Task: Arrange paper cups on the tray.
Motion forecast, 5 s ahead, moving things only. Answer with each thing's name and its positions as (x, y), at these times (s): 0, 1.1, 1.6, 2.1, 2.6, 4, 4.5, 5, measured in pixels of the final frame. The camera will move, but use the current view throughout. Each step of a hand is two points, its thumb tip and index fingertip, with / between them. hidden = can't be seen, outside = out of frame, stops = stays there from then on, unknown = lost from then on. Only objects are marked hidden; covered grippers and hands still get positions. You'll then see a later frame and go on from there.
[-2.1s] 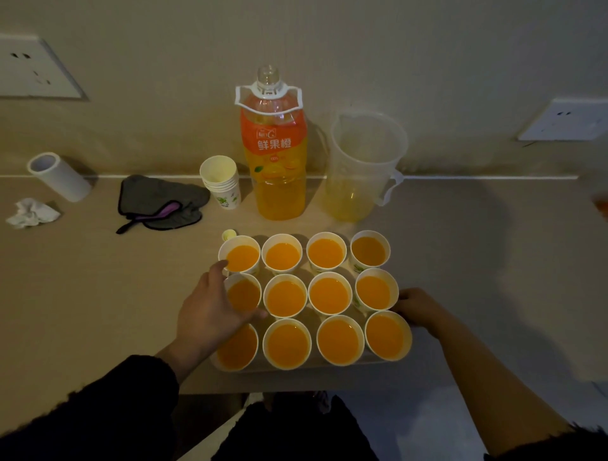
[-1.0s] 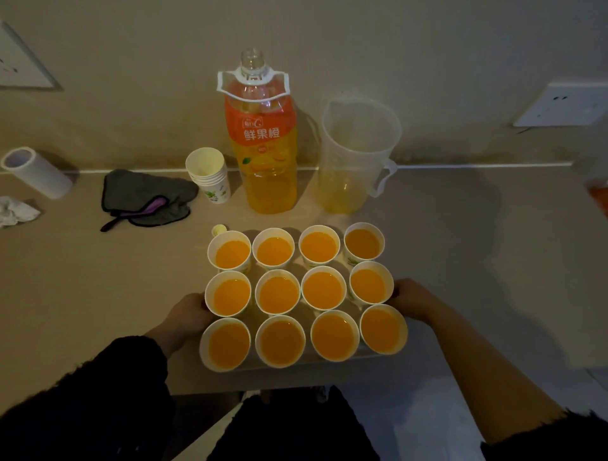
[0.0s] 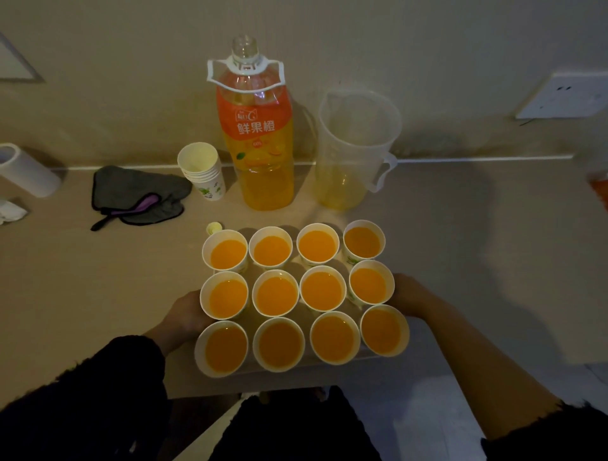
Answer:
white tray with cups of orange juice: (302, 300) (302, 300) (304, 296) (308, 289) (311, 281) (320, 284) (356, 282) (368, 279)
left hand: (237, 321)/(225, 302) (235, 316)/(227, 298) (239, 309)/(231, 294) (243, 304)/(238, 286) (252, 296)/(244, 273) (245, 298)/(246, 272) (292, 302)/(282, 273) (310, 294)/(294, 265)
right hand: (368, 297)/(373, 297) (370, 291)/(376, 293) (370, 290)/(378, 292) (371, 283)/(374, 281) (372, 278)/(373, 265) (392, 280)/(392, 271) (423, 280)/(423, 269) (435, 276)/(435, 272)

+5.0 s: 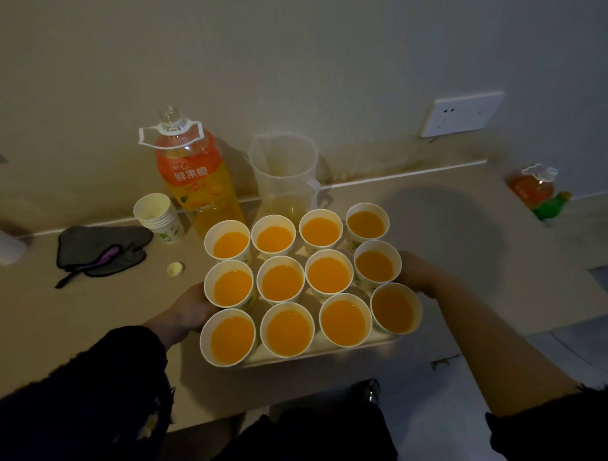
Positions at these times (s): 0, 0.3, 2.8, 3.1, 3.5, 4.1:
white tray with cups of orange juice: (308, 288) (316, 285) (458, 236) (455, 238) stops
left hand: (247, 306)/(241, 287) (254, 302)/(249, 287) (409, 246)/(408, 241) (402, 249)/(395, 249) (403, 246)/(401, 244) (403, 246)/(399, 245)
right hand: (370, 278)/(370, 273) (375, 276)/(376, 271) (497, 223)/(496, 216) (496, 220)/(492, 214) (493, 223)/(488, 216) (490, 228)/(492, 225)

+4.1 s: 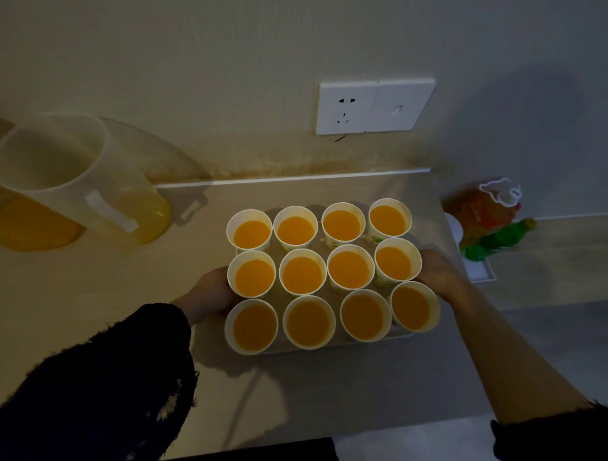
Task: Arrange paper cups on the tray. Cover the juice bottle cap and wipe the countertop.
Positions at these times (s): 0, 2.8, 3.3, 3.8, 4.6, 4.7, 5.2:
white tray with cups of orange juice: (329, 280) (334, 222) (334, 222) (333, 216) stops
left hand: (258, 285)/(252, 284) (235, 200)/(239, 218) (233, 195)/(241, 212) (219, 180)/(239, 203) (95, 230)/(123, 251) (51, 233)/(84, 257) outside

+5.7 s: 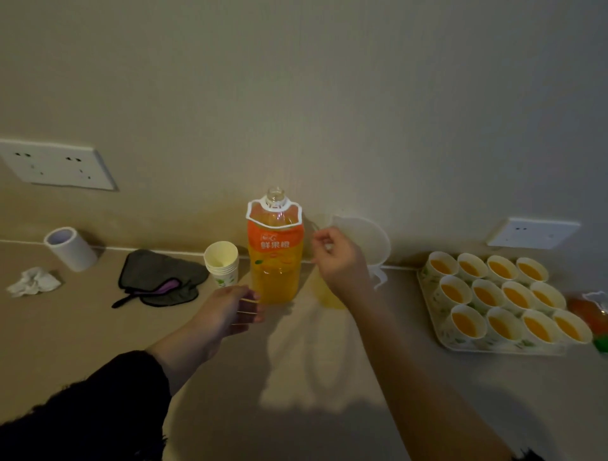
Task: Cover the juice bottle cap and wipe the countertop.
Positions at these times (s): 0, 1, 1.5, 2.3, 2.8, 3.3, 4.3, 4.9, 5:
small white bottle cap: (220, 316) (223, 318) (238, 304) (280, 267) (337, 183) (279, 189) stops
left hand: (248, 288)/(259, 300) (230, 317)/(219, 299) (227, 310)/(221, 304) (294, 274)/(269, 226) (277, 215)/(277, 204) (281, 240)/(282, 218) (273, 240)/(282, 211) stops
right hand: (314, 241)/(312, 242) (283, 209)/(285, 214) (283, 211)/(286, 217) (281, 260)/(269, 271) (341, 174)/(331, 178) (278, 191)/(269, 178) (266, 189)/(273, 181) (275, 193)/(260, 186) (269, 196)/(263, 183)

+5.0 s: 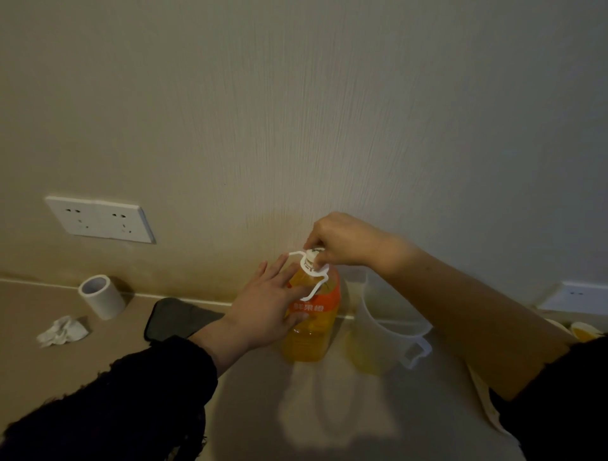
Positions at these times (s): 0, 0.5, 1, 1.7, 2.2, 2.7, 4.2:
right hand: (308, 260)/(301, 244) (311, 258)/(296, 244) (298, 257)/(303, 245) (317, 261)/(304, 262) (303, 260)/(312, 250) (312, 263)/(300, 249) (297, 251)/(322, 249)

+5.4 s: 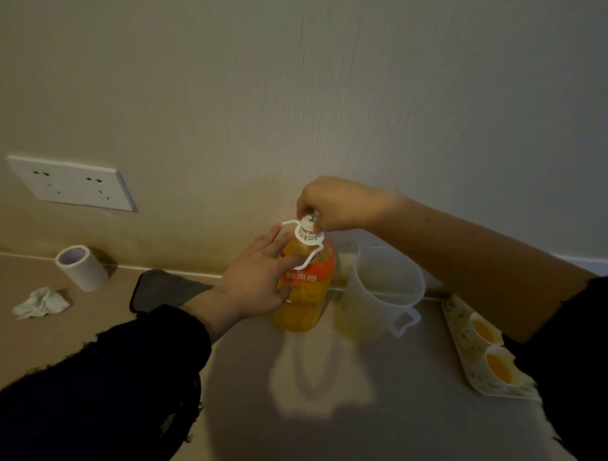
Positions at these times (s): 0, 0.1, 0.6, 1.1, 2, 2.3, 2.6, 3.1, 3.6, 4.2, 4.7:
right hand: (308, 226)/(302, 216) (299, 225)/(310, 220) (307, 226)/(298, 215) (302, 230)/(303, 220) (291, 219)/(329, 216) (282, 208)/(320, 213) (291, 217)/(323, 226) (308, 233)/(298, 218) (292, 219)/(321, 217) (292, 211)/(316, 210) (297, 213)/(317, 215)

